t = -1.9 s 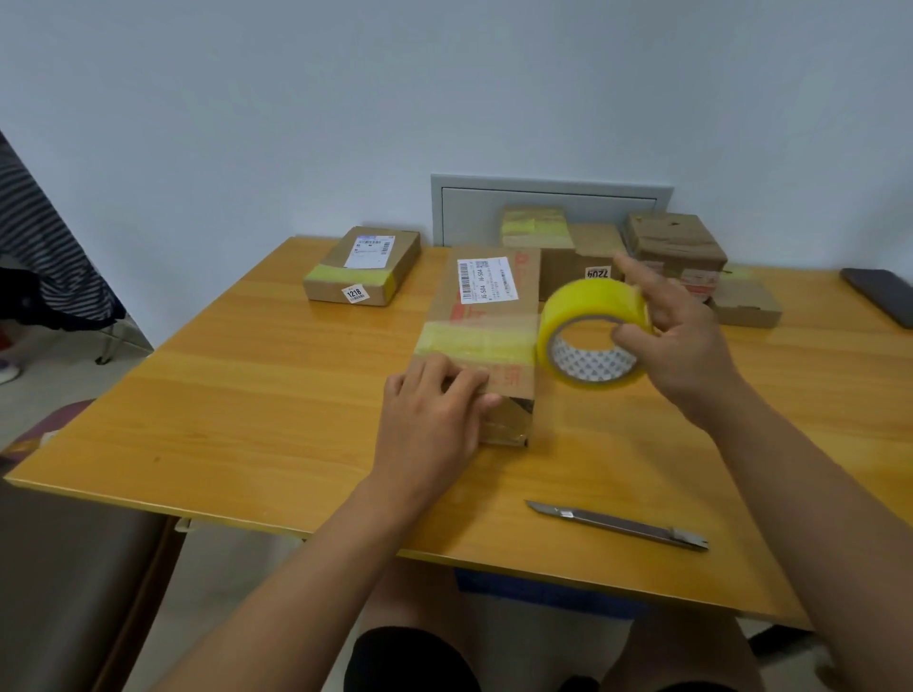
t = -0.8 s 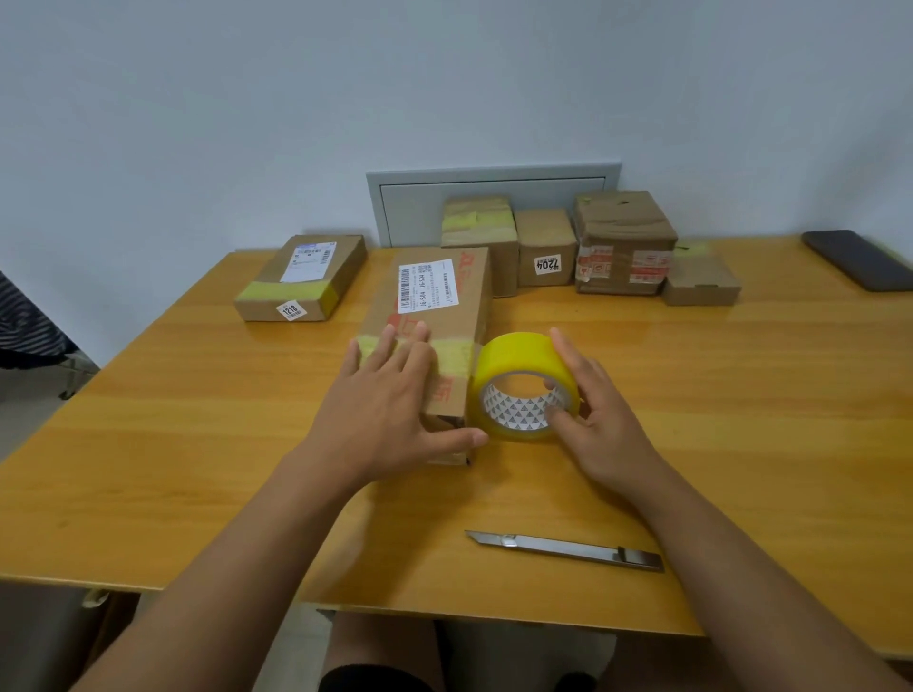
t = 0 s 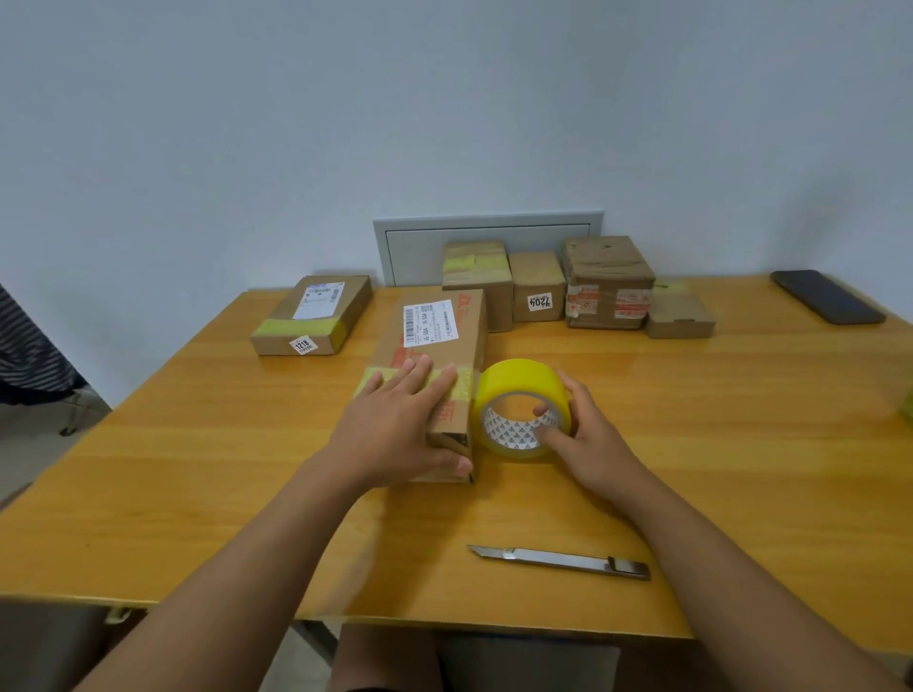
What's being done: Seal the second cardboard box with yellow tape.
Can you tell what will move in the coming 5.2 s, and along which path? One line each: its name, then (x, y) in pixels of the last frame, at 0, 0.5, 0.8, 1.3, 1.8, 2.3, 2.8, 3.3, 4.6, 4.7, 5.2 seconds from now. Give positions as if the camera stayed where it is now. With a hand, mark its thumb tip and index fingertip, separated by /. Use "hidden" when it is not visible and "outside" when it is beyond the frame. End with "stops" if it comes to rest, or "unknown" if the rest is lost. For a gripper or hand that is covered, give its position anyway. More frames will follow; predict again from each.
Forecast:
long cardboard box with red print: (428, 374) (442, 401) (400, 429) (412, 422) (404, 390) (418, 381) (396, 388) (398, 419) (423, 393) stops
yellow tape roll: (521, 408) (503, 345) (387, 336) (402, 333) (538, 366) (526, 397) (489, 392) (421, 348) (516, 362) (521, 366) (533, 398)
left hand: (475, 465)/(455, 356) (468, 443)/(433, 349) (396, 431)/(386, 397) (449, 449)/(414, 409) (441, 446)/(410, 411) (457, 444)/(416, 398) (429, 423)/(405, 350) (365, 414)/(347, 369) (449, 463)/(425, 420) (447, 465)/(423, 419) (454, 459)/(419, 401)
right hand: (533, 426)/(549, 366) (519, 347)/(548, 286) (405, 381)/(422, 316) (402, 372)/(422, 343) (544, 361)/(544, 294) (544, 404)/(539, 334) (495, 410)/(527, 331) (425, 379)/(448, 329) (531, 368)/(518, 307) (536, 369)/(520, 306) (550, 401)/(530, 343)

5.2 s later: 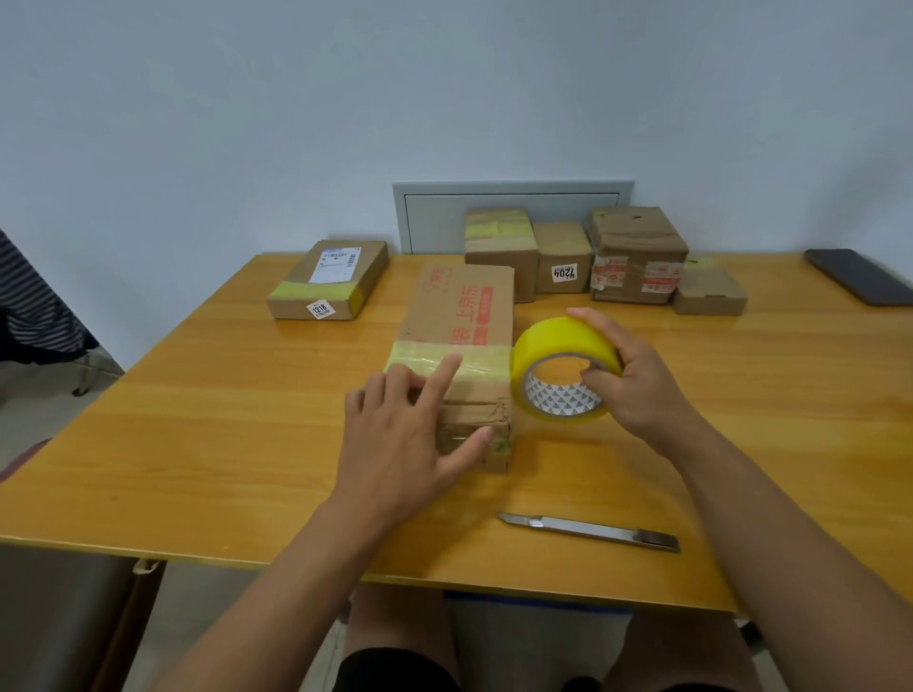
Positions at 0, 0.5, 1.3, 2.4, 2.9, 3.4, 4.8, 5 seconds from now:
long cardboard box with red print: (455, 357) (459, 348) (445, 353) (441, 366) (438, 364) (437, 362) (444, 353) (443, 353)
yellow tape roll: (564, 368) (565, 373) (645, 392) (659, 397) stops
metal utility knife: (591, 531) (591, 531) (591, 531) (591, 531) (598, 453) (539, 373) (598, 380) (586, 382)
left hand: (485, 425)/(448, 367) (528, 377)/(505, 332) (516, 413)/(496, 334) (517, 418)/(493, 336) (517, 417)/(493, 333) (519, 417)/(498, 337) (515, 405)/(490, 318) (511, 403)/(490, 319)
right hand: (581, 371)/(565, 310) (574, 390)/(597, 318) (675, 387)/(657, 340) (600, 485)/(594, 445) (604, 468)/(608, 482) (538, 329)/(516, 323) (566, 362)/(540, 350) (560, 370)/(532, 357)

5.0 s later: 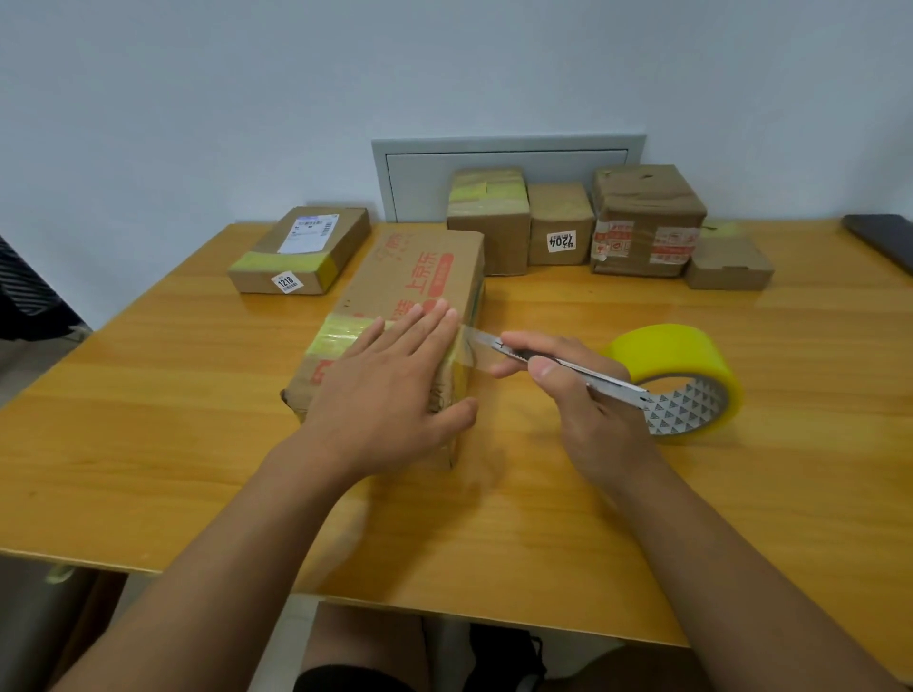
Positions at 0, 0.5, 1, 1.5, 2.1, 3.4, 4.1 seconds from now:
long cardboard box with red print: (398, 331) (396, 333) (393, 331) (391, 335) (390, 341) (390, 334) (364, 333)
metal utility knife: (568, 368) (557, 375) (574, 378) (580, 420) (562, 526) (548, 557) (548, 557)
left hand: (479, 391)/(458, 290) (480, 390)/(460, 291) (475, 396)/(456, 293) (454, 374)/(458, 300) (451, 368)/(457, 302) (465, 384)/(460, 300) (443, 374)/(433, 295)
right hand: (535, 353)/(500, 336) (532, 364)/(492, 346) (550, 367)/(494, 371) (544, 423)/(525, 394) (555, 527)/(518, 486) (508, 374)/(497, 346) (492, 412)/(492, 407)

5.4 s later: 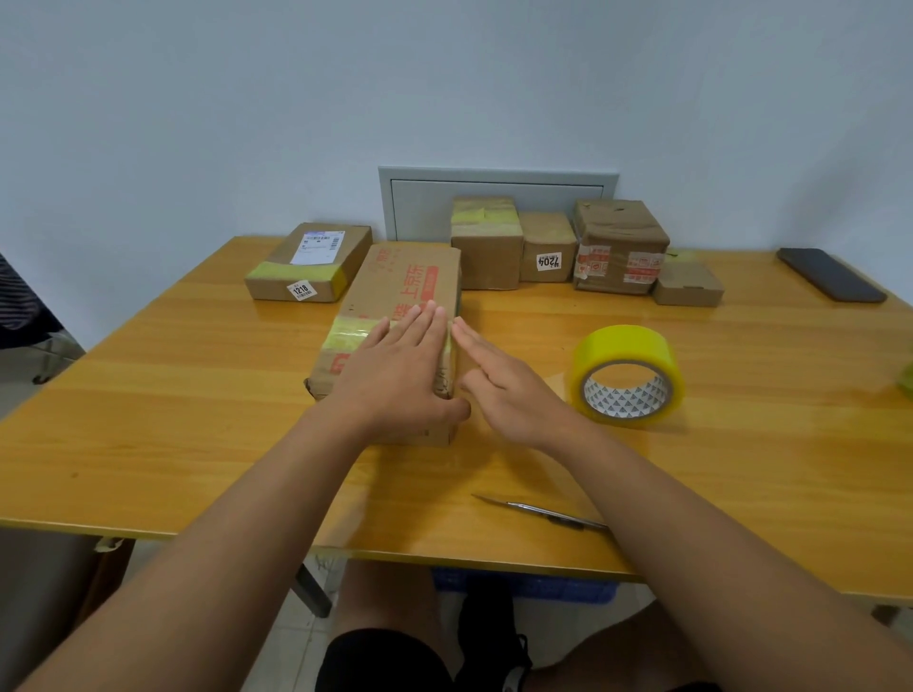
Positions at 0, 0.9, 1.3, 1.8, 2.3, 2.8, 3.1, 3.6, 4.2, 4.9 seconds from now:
long cardboard box with red print: (394, 331) (395, 330) (393, 330) (398, 340) (389, 329) (386, 335) (405, 327) (417, 333) (427, 332) (421, 325)
left hand: (470, 391)/(444, 298) (471, 391)/(444, 298) (473, 395)/(444, 299) (402, 313)/(380, 260) (409, 397)/(388, 311) (408, 419)/(384, 312) (404, 390)/(341, 298) (452, 396)/(419, 277) (432, 399)/(418, 325) (422, 395)/(337, 297)
right hand: (463, 375)/(451, 321) (458, 381)/(454, 331) (455, 388)/(452, 333) (449, 332)/(457, 302) (405, 409)/(401, 322) (411, 425)/(405, 318) (421, 425)/(445, 317) (431, 414)/(446, 285) (445, 422)/(480, 310) (428, 409)/(445, 312)

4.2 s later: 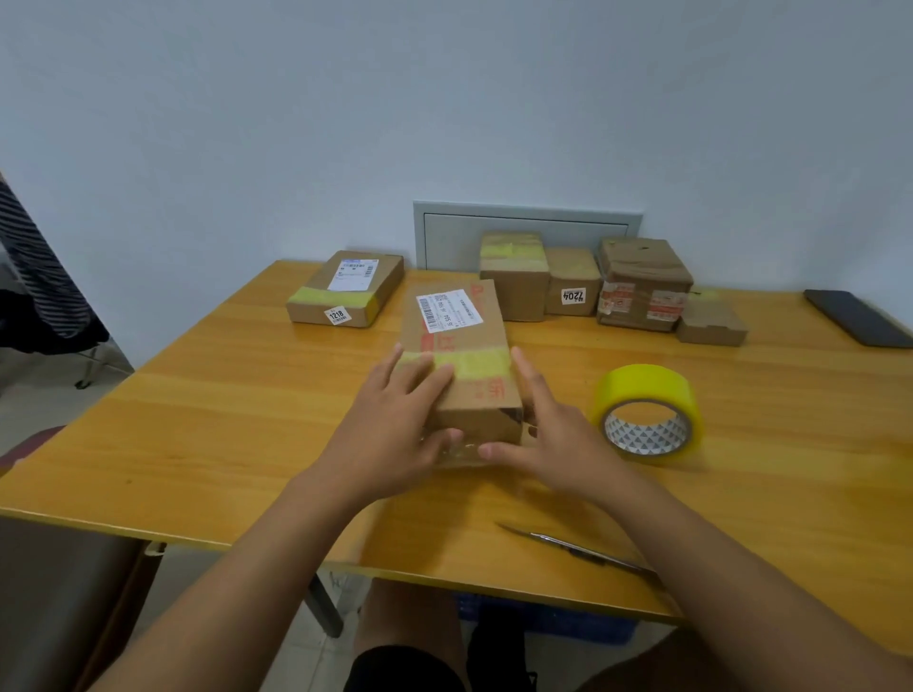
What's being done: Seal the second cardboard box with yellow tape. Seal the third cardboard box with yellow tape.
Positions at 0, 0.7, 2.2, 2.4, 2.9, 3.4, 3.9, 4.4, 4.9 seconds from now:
long cardboard box with red print: (459, 365) (455, 358) (438, 351) (439, 355) (420, 324) (430, 290) (428, 278) (414, 280) (414, 280)
left hand: (461, 428)/(451, 358) (453, 425)/(377, 329) (456, 419)/(444, 335) (443, 410)/(446, 340) (437, 398)/(445, 336) (451, 357)/(442, 293) (439, 332)/(441, 276) (506, 325)/(508, 272) (542, 290)/(537, 252)
right hand: (473, 451)/(509, 345) (457, 437)/(476, 346) (479, 432)/(502, 415) (477, 433)/(491, 430) (475, 391)/(483, 329) (505, 385)/(508, 346) (526, 360)/(532, 338) (540, 323)/(545, 307) (543, 338)/(552, 334)

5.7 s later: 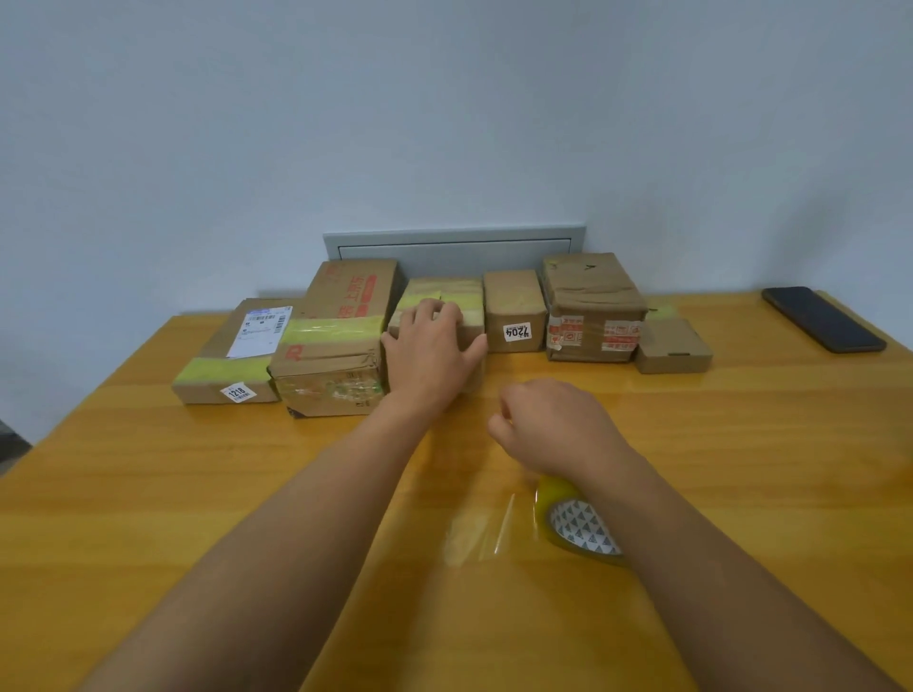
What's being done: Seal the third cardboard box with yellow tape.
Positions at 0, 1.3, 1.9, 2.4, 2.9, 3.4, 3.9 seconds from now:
yellow tape roll: (583, 515) (591, 531) (587, 525) (569, 551) (555, 572) (579, 586) (587, 529)
small cardboard box with yellow tape band: (438, 331) (338, 506) (336, 510) (329, 529) stops
left hand: (484, 335)/(459, 325) (419, 554)/(370, 516) (419, 544)/(372, 472) (474, 537)/(457, 459) (485, 541)/(493, 473) (471, 525)/(474, 535) (406, 512)/(413, 515)
right hand: (492, 407)/(510, 417) (534, 485)/(545, 449) (531, 497)/(551, 464) (523, 529)/(546, 499) (514, 549)/(530, 507) (544, 560)/(564, 516) (549, 488)/(571, 431)

